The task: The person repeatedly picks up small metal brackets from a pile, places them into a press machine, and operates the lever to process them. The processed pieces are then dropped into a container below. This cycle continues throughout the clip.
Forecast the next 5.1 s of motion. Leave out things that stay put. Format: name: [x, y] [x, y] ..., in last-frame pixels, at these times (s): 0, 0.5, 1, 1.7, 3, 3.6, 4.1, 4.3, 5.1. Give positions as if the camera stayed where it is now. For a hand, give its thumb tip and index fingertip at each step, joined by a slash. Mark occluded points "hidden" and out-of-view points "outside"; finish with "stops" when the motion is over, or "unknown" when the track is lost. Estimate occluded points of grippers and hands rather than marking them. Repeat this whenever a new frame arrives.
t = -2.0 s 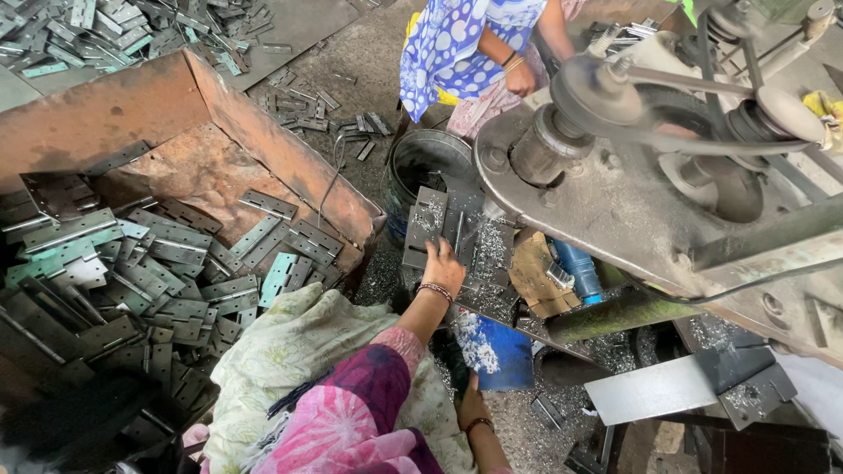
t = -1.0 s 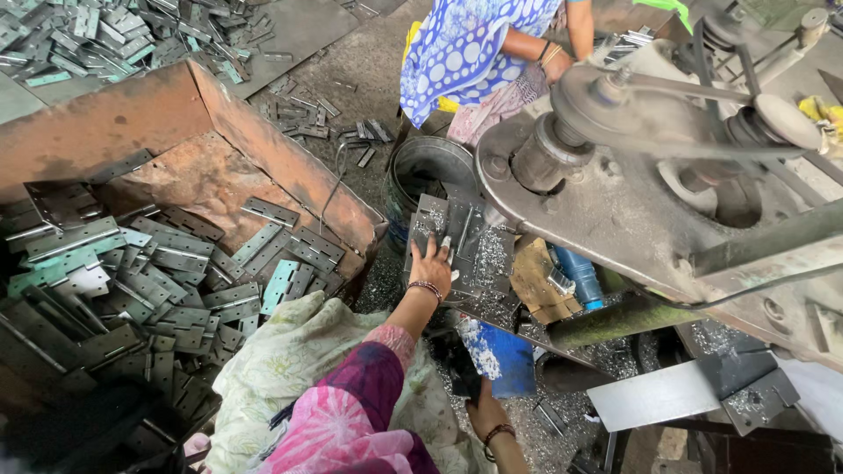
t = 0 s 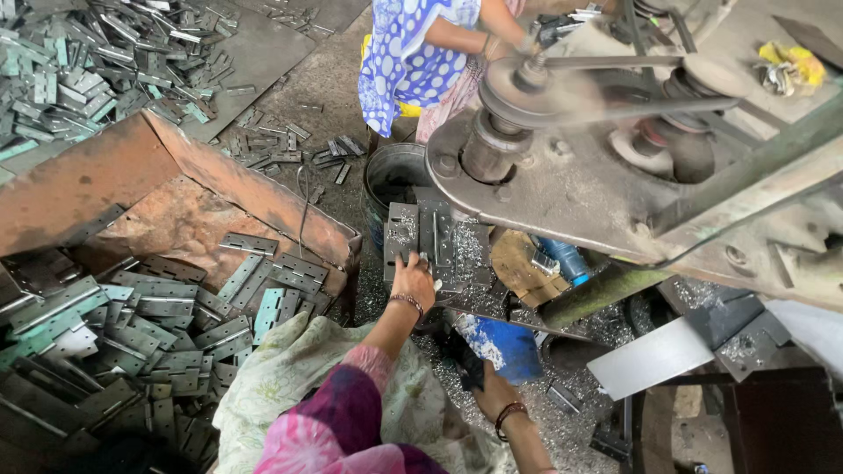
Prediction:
black cloth-wrapped lever: [458, 355] [465, 369] [456, 358] [456, 358] [442, 356] [435, 364] [438, 362] [440, 364] [432, 361]
steel hinge: [436, 240] [437, 284] [463, 272] [436, 263] [437, 256] [436, 260] [433, 247] [441, 249] [437, 237]
left hand: [428, 283]/[421, 274] [427, 316]/[426, 304] [428, 277]/[434, 268] [432, 300]/[427, 285] [434, 293]/[427, 285] [431, 294]/[425, 285] [433, 278]/[427, 268] [436, 286]/[432, 273] [430, 281]/[426, 269]
right hand: [476, 392]/[488, 367] [470, 389]/[482, 365] [490, 301]/[494, 290] [451, 322]/[453, 294] [458, 385]/[470, 371] [444, 382]/[459, 367] [458, 381]/[472, 367] [449, 385]/[465, 369] [449, 386]/[463, 366]

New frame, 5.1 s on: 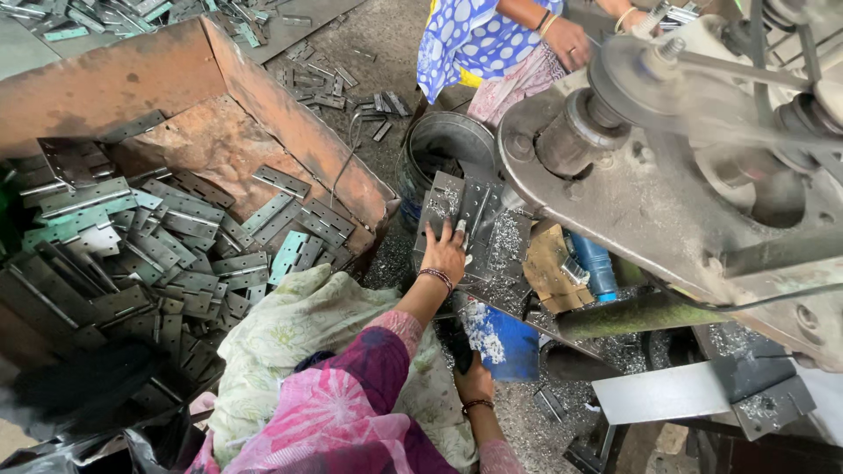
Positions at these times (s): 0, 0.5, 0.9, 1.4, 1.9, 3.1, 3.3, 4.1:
black cloth-wrapped lever: [454, 342] [455, 347] [468, 343] [485, 340] [486, 346] [470, 330] [471, 329] [456, 344]
steel hinge: [478, 215] [481, 199] stops
teal-tinted steel hinge: [295, 257] [295, 257] [295, 257] [301, 248] [290, 253] [480, 253] [478, 247] [473, 235]
left hand: [460, 259]/[458, 245] [463, 236]/[466, 217] [463, 237]/[462, 214] [301, 267]/[303, 254] [308, 266]/[309, 255] [462, 287]/[460, 264] [463, 280]/[456, 272] [463, 275]/[463, 254]
right hand: [454, 365]/[472, 349] [457, 366]/[475, 351] [462, 367]/[484, 349] [479, 364]/[498, 349] [477, 369]/[495, 350] [474, 363]/[488, 350] [475, 360]/[490, 349] [455, 362]/[472, 347]

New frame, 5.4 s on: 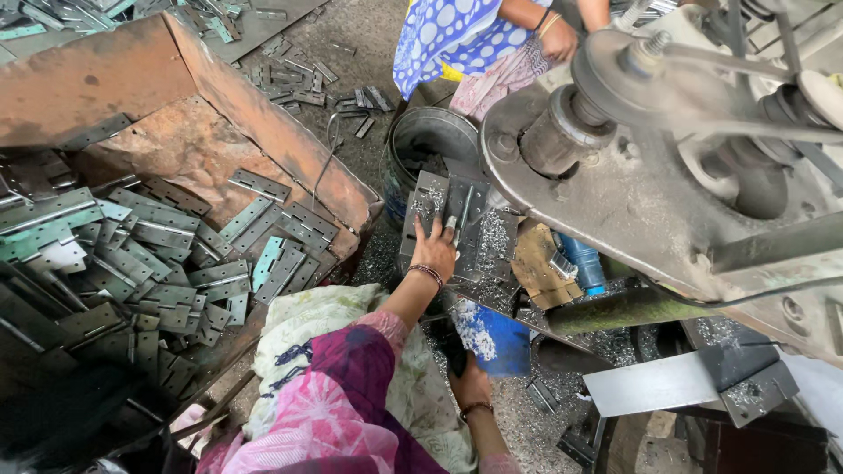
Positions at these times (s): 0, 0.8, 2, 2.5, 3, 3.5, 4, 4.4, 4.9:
teal-tinted steel hinge: [465, 211] [468, 203] [457, 265] [482, 276] [459, 251] [462, 239] [462, 224] [461, 227] [464, 212]
left hand: [453, 250]/[451, 231] [450, 241]/[452, 227] [442, 277]/[450, 263] [434, 261]/[438, 242] [445, 286]/[446, 267] [445, 275]/[442, 263] [448, 262]/[443, 253] [446, 277]/[444, 260] [445, 261]/[438, 253]
right hand: [451, 369]/[469, 348] [445, 372]/[462, 349] [471, 342]/[484, 325] [507, 300]/[521, 283] [464, 329]/[475, 295] [449, 371]/[468, 347] [456, 373]/[473, 349] [458, 371]/[474, 348] [447, 370]/[464, 346]

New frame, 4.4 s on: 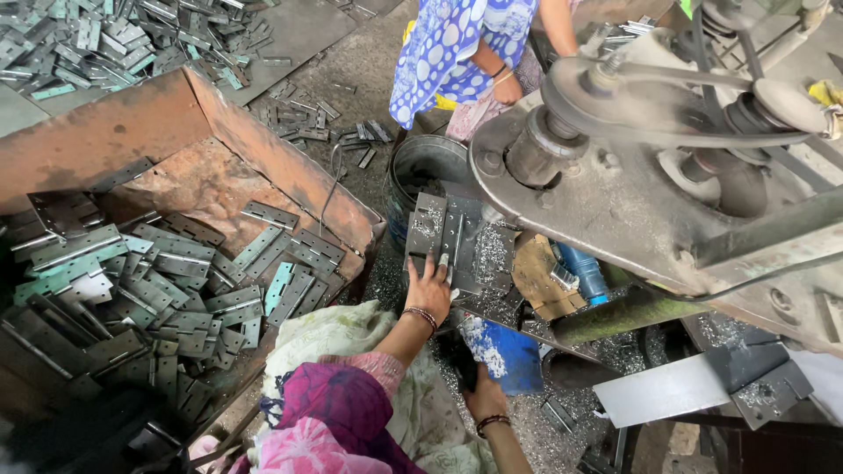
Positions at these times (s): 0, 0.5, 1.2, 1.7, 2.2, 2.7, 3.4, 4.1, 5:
black cloth-wrapped lever: [457, 358] [452, 357] [455, 351] [453, 363] [470, 351] [465, 352] [459, 344] [472, 352] [473, 352]
teal-tinted steel hinge: [457, 240] [460, 225] [464, 211] stops
teal-tinted steel hinge: [287, 292] [287, 292] [287, 292] [287, 292] [297, 275] [294, 277] [298, 268] [430, 254] [463, 251]
left hand: [447, 288]/[444, 272] [445, 273]/[438, 266] [450, 255]/[445, 245] [451, 263]/[448, 244] [310, 297]/[310, 284] [314, 306]/[303, 293] [300, 290]/[293, 276] [424, 265]/[416, 251] [451, 290]/[449, 289]
right hand: [464, 382]/[479, 359] [453, 382]/[469, 357] [465, 382]/[481, 360] [458, 386]/[476, 359] [482, 379]/[498, 354] [480, 379]/[496, 359] [473, 376]/[487, 356] [470, 383]/[483, 364] [472, 378]/[486, 364]

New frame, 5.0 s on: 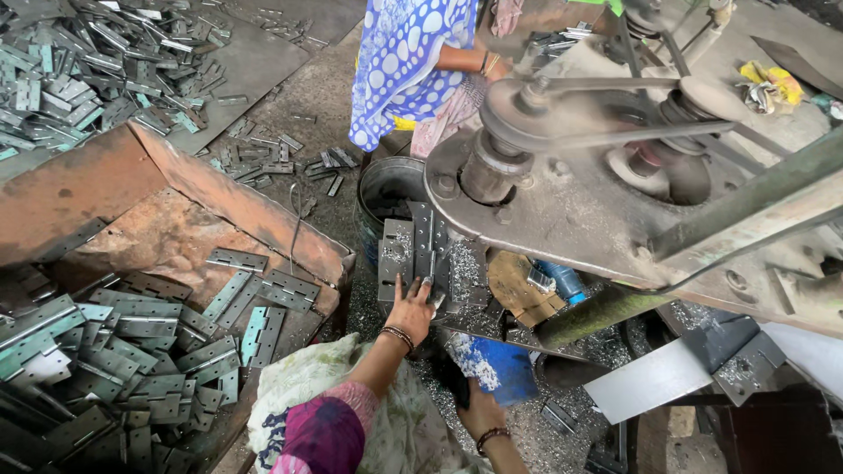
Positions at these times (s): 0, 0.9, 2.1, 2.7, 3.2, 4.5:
teal-tinted steel hinge: [431, 274] [434, 258] [428, 236] [430, 242] [430, 299] [431, 282]
left hand: [424, 314]/[423, 313] [425, 298]/[418, 288] [423, 263]/[421, 249] [421, 278]/[420, 261] [416, 336]/[415, 325] [426, 316]/[418, 305]
right hand: [457, 402]/[470, 385] [446, 412]/[461, 382] [454, 414]/[467, 384] [461, 410]/[473, 388] [460, 406]/[468, 381] [454, 380]/[464, 353]

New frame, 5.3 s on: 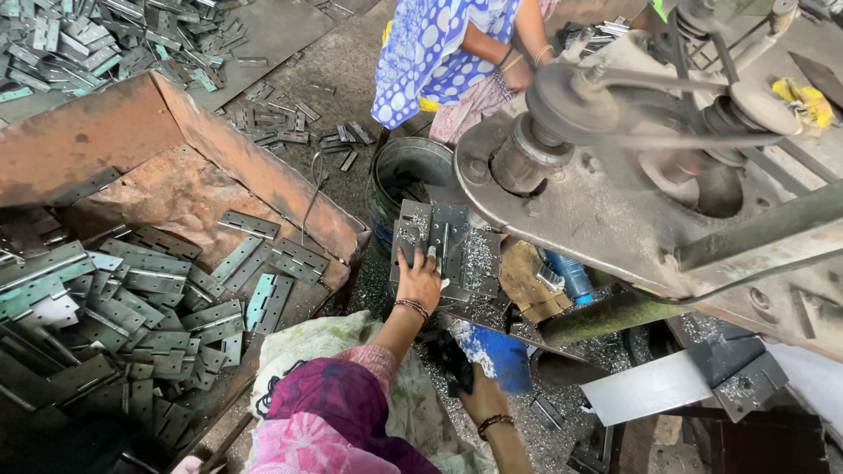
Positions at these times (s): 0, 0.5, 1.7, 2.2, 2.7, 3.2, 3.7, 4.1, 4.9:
black cloth-wrapped lever: [448, 362] [449, 359] [447, 370] [469, 362] [472, 364] [469, 363] [453, 359] [456, 363] [448, 364]
teal-tinted steel hinge: [445, 248] [445, 243] [453, 219] stops
teal-tinted steel hinge: [269, 303] [269, 303] [269, 303] [279, 285] [292, 285] [298, 288] [381, 236] [453, 277] [448, 258]
left hand: [437, 281]/[430, 276] [437, 292]/[432, 278] [437, 268]/[434, 246] [295, 309]/[281, 291] [299, 303]/[290, 288] [301, 303]/[295, 289] [394, 257]/[372, 237] [442, 309]/[449, 291] [442, 297]/[443, 286]

